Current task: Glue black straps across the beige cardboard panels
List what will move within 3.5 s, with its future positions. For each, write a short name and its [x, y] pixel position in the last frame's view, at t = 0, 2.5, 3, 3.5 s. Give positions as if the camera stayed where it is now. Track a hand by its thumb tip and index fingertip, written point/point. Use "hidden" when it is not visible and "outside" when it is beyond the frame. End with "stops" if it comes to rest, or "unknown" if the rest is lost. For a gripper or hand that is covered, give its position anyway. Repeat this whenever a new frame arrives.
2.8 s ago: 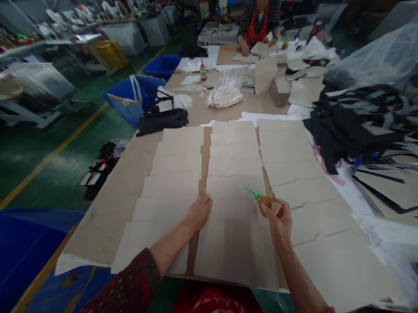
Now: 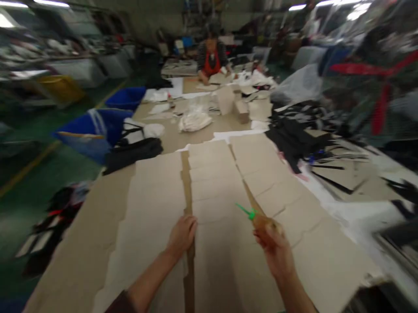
amber glue bottle with green nozzle: [263, 227] [237, 194] [217, 197] [220, 196]
right hand: [264, 225]/[261, 222] [233, 195]/[240, 189] [213, 200]/[217, 192] [216, 200]/[220, 191]

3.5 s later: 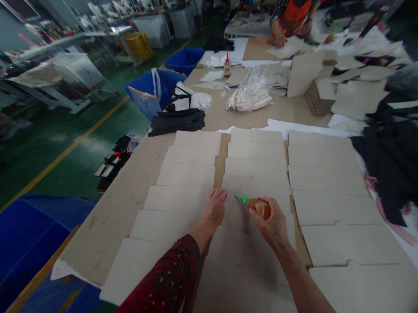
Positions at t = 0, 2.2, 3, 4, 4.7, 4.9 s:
amber glue bottle with green nozzle: [257, 206] [266, 179] [301, 216] [270, 182] [257, 176] [258, 177]
left hand: [222, 198]/[229, 195] [221, 197]/[228, 194] [224, 172]/[226, 170] [226, 169]/[228, 167] stops
right hand: [252, 208]/[259, 199] [260, 180]/[268, 174] [300, 217]/[310, 210] [264, 183]/[272, 176] [252, 178]/[258, 170] [253, 179]/[258, 171]

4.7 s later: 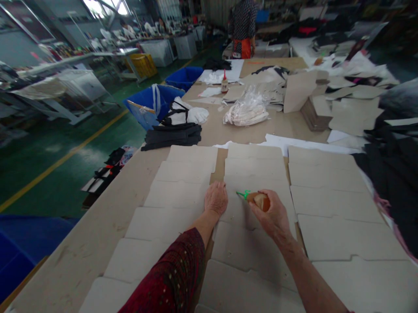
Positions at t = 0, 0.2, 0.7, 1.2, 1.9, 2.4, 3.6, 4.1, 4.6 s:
amber glue bottle with green nozzle: [257, 200] [259, 201] [269, 195] [280, 188] [295, 178] [264, 176] [260, 170] [278, 162] [295, 155]
right hand: [252, 202]/[259, 193] [253, 203]/[259, 194] [262, 194]/[272, 190] unknown

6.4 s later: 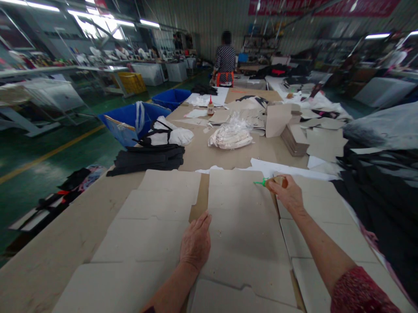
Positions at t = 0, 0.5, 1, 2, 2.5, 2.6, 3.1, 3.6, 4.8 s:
amber glue bottle with green nozzle: [275, 183] [274, 183] [242, 181] [239, 182] outside hidden hidden hidden hidden
left hand: [204, 229]/[211, 217] [204, 229]/[212, 216] [205, 230]/[212, 216] [205, 229]/[212, 217] [208, 223]/[211, 212] [209, 220]/[210, 212] [237, 251]/[231, 231] unknown
right hand: [270, 182]/[277, 179] [269, 182]/[276, 180] [237, 183]/[244, 178] [236, 180]/[242, 178] outside unknown

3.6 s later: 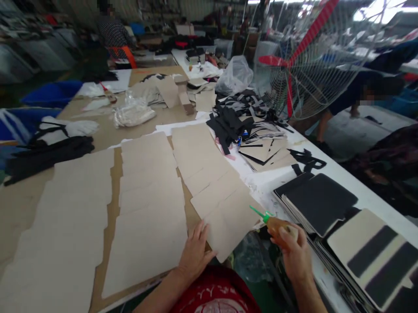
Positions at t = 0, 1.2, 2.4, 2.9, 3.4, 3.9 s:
amber glue bottle with green nozzle: [280, 230] [269, 213] [244, 233] [245, 234] [242, 231] [232, 209]
right hand: [281, 228]/[285, 223] [265, 212]/[270, 206] [242, 236]/[243, 225] [242, 238]/[242, 226] [241, 232]/[243, 222] [229, 212]/[233, 203]

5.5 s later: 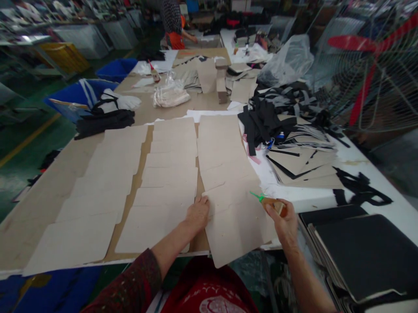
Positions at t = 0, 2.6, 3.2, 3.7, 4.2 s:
amber glue bottle with green nozzle: [273, 205] [272, 220] [235, 189] [230, 184] [233, 182]
left hand: [206, 217]/[210, 205] [215, 211]/[217, 202] [208, 205]/[211, 194] [207, 199]/[212, 193] [208, 200]/[212, 194]
right hand: [269, 205]/[277, 201] [276, 217]/[273, 218] [232, 189]/[240, 185] [226, 185]/[232, 179] [228, 184]/[233, 177]

